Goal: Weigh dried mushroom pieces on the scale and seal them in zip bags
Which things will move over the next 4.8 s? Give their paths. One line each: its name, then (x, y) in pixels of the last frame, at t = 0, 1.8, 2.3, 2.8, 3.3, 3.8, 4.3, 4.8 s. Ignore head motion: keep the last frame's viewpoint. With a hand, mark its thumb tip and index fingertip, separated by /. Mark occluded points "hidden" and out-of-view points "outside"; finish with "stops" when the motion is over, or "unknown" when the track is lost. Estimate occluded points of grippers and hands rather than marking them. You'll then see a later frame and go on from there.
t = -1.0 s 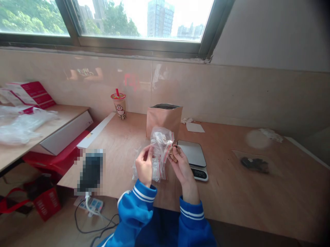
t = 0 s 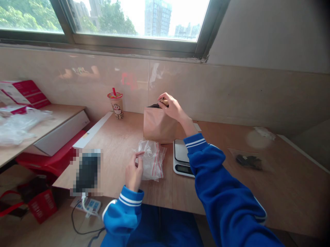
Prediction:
clear zip bag with red seal: (149, 154) (153, 151) (145, 161) stops
clear zip bag with red seal: (248, 161) (248, 161) (248, 161) (245, 155) (179, 159) (179, 152) (169, 162) (182, 165)
handful of dried mushroom pieces: (249, 162) (249, 162) (249, 162) (248, 158) (183, 162) (183, 164) (183, 165) (183, 167)
left hand: (142, 158)/(144, 153) (144, 157)/(138, 146) (142, 159)/(140, 151) (146, 155)/(144, 148) (175, 156)/(171, 157) (174, 159)/(174, 155) (166, 155)/(162, 165) (154, 152)/(154, 168)
right hand: (159, 103)/(158, 101) (160, 164)/(160, 159) (209, 154)/(206, 153) (244, 156)/(243, 155) (195, 149)/(197, 147) (179, 151)/(176, 151) (168, 158)/(169, 164) (207, 153)/(206, 162)

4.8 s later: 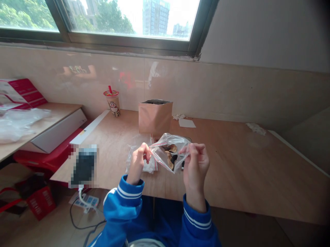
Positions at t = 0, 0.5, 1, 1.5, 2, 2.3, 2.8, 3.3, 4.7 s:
clear zip bag with red seal: (169, 152) (167, 151) (164, 147) (157, 149) (156, 150) (153, 149) (149, 147) (143, 142) hidden
handful of dried mushroom pieces: (170, 154) (163, 151) (161, 157) (161, 151) (163, 148) (159, 148) (153, 150) (165, 145) (152, 100)
few small dried mushroom pieces: hidden hidden hidden hidden hidden hidden (147, 151) (138, 149) hidden
left hand: (146, 144)/(147, 159) (155, 147)/(165, 146) (153, 150)/(159, 140) (150, 147)/(152, 146) (149, 146)/(151, 146) (145, 145)/(148, 146) (142, 144)/(144, 146) (135, 141)/(138, 143) unknown
right hand: (194, 143)/(194, 152) (198, 143)/(195, 148) (165, 148)/(162, 140) (158, 151)/(164, 148) (159, 150)/(162, 145) (156, 149)/(154, 145) (151, 151)/(149, 147) (164, 146)/(163, 142) (152, 102)/(152, 106)

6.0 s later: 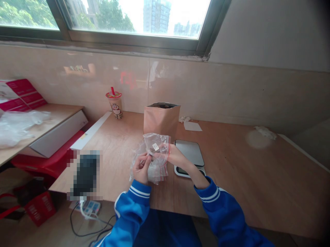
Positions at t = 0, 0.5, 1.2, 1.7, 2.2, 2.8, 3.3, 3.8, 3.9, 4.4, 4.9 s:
clear zip bag with red seal: (156, 150) (155, 148) (154, 152) (154, 152) (157, 151) (164, 147) (155, 151) (158, 159) stops
few small dried mushroom pieces: (160, 148) (161, 146) (163, 104) hidden hidden hidden hidden hidden hidden hidden hidden
left hand: (150, 157)/(148, 160) (151, 156)/(148, 159) (148, 154)/(145, 156) (149, 155)/(146, 156) (152, 160)/(149, 159) (150, 152)/(145, 155) (143, 156)/(145, 153) (159, 165)/(162, 156) (160, 168)/(161, 158) (157, 167)/(153, 154) (159, 154)/(157, 143)
right hand: (154, 155)/(153, 153) (154, 147)/(158, 148) (168, 101)/(162, 102) (165, 107)/(161, 110) (173, 125)/(169, 122) (177, 154)/(172, 147) (182, 159)/(178, 158) (206, 173)/(197, 171) (205, 176)/(195, 172) (203, 175)/(194, 175) (226, 172)/(219, 168)

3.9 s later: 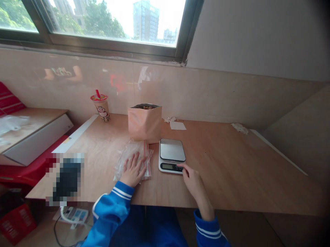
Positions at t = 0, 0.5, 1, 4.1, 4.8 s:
left hand: (145, 166)/(147, 157) (143, 165)/(139, 153) (140, 151)/(138, 141) (152, 105)/(150, 107) (180, 148)/(176, 145)
right hand: (185, 169)/(177, 166) (184, 169)/(177, 170) (204, 164)/(199, 161) (265, 146)/(263, 128) (203, 162)/(200, 163)

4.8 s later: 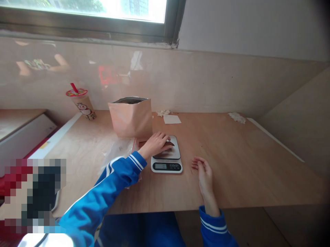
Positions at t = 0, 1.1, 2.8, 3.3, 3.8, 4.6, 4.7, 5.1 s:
long dark dried mushroom piece: hidden hidden hidden hidden (125, 100) (160, 145) (159, 148) (161, 150)
tan dried mushroom piece: hidden hidden hidden (127, 116) (133, 101) (178, 142) (177, 139) (169, 140)
left hand: (173, 146)/(169, 142) (140, 111)/(143, 106) unknown
right hand: (197, 159)/(194, 159) (192, 162)/(191, 157) (196, 162)/(195, 159) (195, 161)/(194, 159) (195, 161)/(194, 159) (182, 140)/(180, 136) (181, 134)/(182, 132) (170, 135)/(172, 134)

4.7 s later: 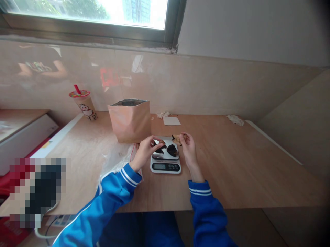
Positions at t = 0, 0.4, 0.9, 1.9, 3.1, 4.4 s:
black dried mushroom piece: (172, 150) (172, 150) (172, 150) (180, 151) hidden hidden
tan dried mushroom piece: (176, 140) (169, 141) stops
left hand: (164, 144)/(161, 143) (164, 148)/(159, 145) (155, 145)/(156, 146) (139, 155)/(140, 154) (118, 162)/(118, 164) (130, 109)/(132, 108)
right hand: (180, 135)/(181, 134) (170, 136)/(172, 135) (182, 142)/(180, 138) (181, 151)/(179, 148) (190, 149)/(185, 146) (167, 135)/(167, 133)

